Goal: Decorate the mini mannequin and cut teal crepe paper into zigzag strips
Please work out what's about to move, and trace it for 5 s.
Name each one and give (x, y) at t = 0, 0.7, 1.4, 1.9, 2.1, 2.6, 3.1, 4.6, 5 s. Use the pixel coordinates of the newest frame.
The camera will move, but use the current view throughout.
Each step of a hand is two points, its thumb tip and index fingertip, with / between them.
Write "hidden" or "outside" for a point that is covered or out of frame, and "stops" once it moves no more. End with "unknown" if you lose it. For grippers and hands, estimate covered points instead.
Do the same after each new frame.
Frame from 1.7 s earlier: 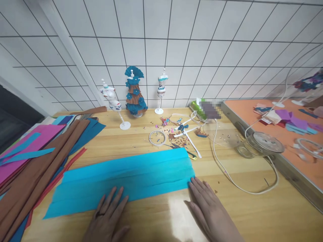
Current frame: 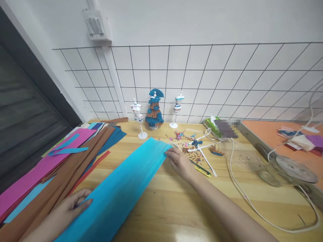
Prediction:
teal crepe paper sheet: (119, 188) (111, 180) (131, 175) (138, 180) (140, 182) (137, 181) (137, 178) (139, 172) (139, 172)
yellow-handled thread snips: (200, 169) (200, 169) (200, 169) (200, 169) (200, 169) (200, 169) (200, 169) (206, 162) (196, 164)
left hand: (95, 199)/(93, 195) (102, 179)/(101, 178) (120, 173)/(123, 167) (133, 172)/(129, 177) (144, 164)/(143, 158) (144, 155)/(140, 147) (140, 149)/(136, 144) (165, 180)/(164, 176) (161, 191)/(162, 193)
right hand: (169, 157)/(162, 153) (136, 161)/(132, 148) (145, 179)/(143, 183) (169, 184)/(166, 177) (168, 193)/(162, 186) (168, 212)/(160, 201) (168, 213)/(160, 202) (209, 165)/(206, 159) (198, 170)/(197, 163)

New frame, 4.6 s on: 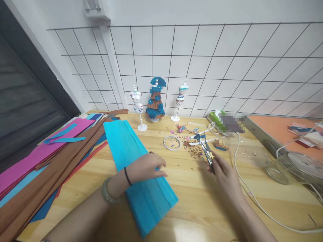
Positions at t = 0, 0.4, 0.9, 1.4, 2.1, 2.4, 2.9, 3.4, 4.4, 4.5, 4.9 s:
teal crepe paper sheet: (135, 160) (135, 160) (135, 160) (135, 160) (135, 160) (135, 160) (135, 165) (135, 166) (137, 168) stops
yellow-handled thread snips: (208, 156) (198, 158) (183, 175) (180, 176) (176, 181) (176, 180) (177, 181) (176, 181) (189, 180) (189, 182) (185, 183)
left hand: (164, 172)/(163, 168) (159, 183)/(160, 185) (167, 169)/(168, 166) (163, 165)/(162, 171) (163, 171)/(165, 175) (167, 176)/(166, 176) (164, 169)/(163, 172) (165, 174)/(164, 176) (173, 184)/(170, 190) (174, 185)/(171, 191) (175, 185)/(174, 194)
right hand: (212, 159)/(209, 152) (199, 164)/(199, 157) (188, 179)/(181, 167) (183, 181)/(177, 170) (180, 186)/(173, 174) (180, 187)/(174, 174) (180, 186)/(174, 174) (180, 187)/(174, 174) (179, 181)/(176, 176) (177, 183)/(174, 181) (176, 185)/(173, 188)

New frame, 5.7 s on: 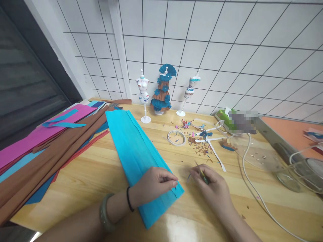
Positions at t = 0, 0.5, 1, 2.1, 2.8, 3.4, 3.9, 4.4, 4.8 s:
teal crepe paper sheet: (139, 160) (139, 157) (146, 157) (144, 149) (144, 152) stops
yellow-handled thread snips: (202, 174) (178, 198) (200, 173) (186, 207) (194, 207) (198, 205) (197, 201) stops
thin teal paper sliver: (189, 176) (182, 168) stops
left hand: (177, 184)/(179, 184) (165, 165)/(165, 165) (164, 167)/(164, 169) (166, 157)/(165, 159) (172, 168)/(171, 163) (178, 179)/(176, 171) (179, 179)/(179, 172) stops
right hand: (193, 171)/(193, 175) (177, 198)/(170, 191) (190, 173)/(190, 172) (181, 187)/(175, 209) (189, 190)/(190, 215) (191, 183)/(191, 209) (190, 178)/(188, 203) stops

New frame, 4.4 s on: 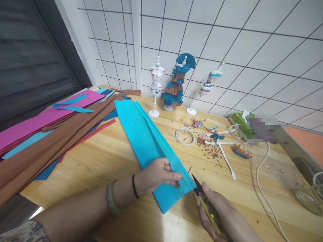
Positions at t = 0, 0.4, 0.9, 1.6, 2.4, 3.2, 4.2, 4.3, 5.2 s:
yellow-handled thread snips: (206, 205) (205, 205) (205, 204) (205, 204) (205, 202) (203, 199) (201, 197) (201, 197) (199, 194)
left hand: (186, 177)/(185, 172) (187, 178)/(186, 174) (187, 179)/(185, 173) (188, 181)/(188, 178) (187, 180)/(189, 175) (187, 180)/(188, 174) stops
right hand: (201, 180)/(195, 206) (201, 180)/(194, 205) (197, 183)/(197, 207) (196, 179)/(191, 204) (199, 182)/(198, 206) (197, 180)/(191, 201) (193, 180)/(194, 201) (192, 180)/(193, 201) (191, 176)/(189, 197)

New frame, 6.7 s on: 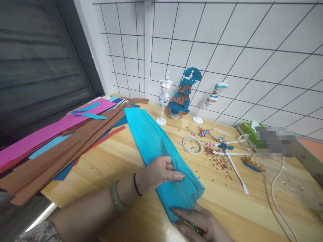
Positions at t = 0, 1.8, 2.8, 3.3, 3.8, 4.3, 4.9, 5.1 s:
teal crepe paper sheet: (160, 153) (175, 159) (170, 152) (173, 155) stops
yellow-handled thread snips: (192, 225) (262, 232) (204, 187) (208, 197) (212, 221) (216, 221) (209, 216) (207, 212)
left hand: (186, 178)/(187, 170) (187, 176)/(184, 172) (175, 157)/(171, 156) (187, 174)/(183, 175) (187, 178)/(183, 178) (187, 182)/(184, 179) (189, 184)/(188, 181) (189, 186)/(189, 181)
right hand: (179, 223)/(168, 217) (241, 233)/(237, 233) (197, 188)/(196, 195) (206, 185)/(198, 201) (204, 198)/(198, 219) (205, 197)/(203, 222) (200, 193)/(199, 218) (199, 190)/(197, 214)

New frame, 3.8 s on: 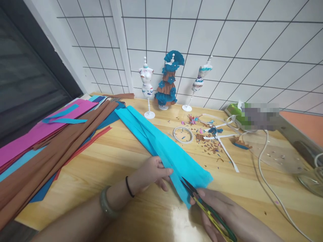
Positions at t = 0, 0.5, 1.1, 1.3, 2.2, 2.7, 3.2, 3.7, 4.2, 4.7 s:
yellow-handled thread snips: (207, 208) (211, 208) (203, 204) (201, 201) (199, 197) (198, 197) (198, 196) stops
left hand: (179, 171)/(176, 171) (179, 175)/(177, 172) (181, 178)/(181, 173) (181, 180)/(182, 173) (180, 179)/(183, 176) (181, 180)/(183, 177) (181, 180)/(183, 178) (182, 182)/(184, 179) stops
right hand: (198, 188)/(194, 209) (198, 187)/(199, 211) (193, 184)/(194, 208) (192, 181)/(192, 204) (192, 181)/(192, 205) (192, 181)/(194, 205) (192, 180)/(193, 205) stops

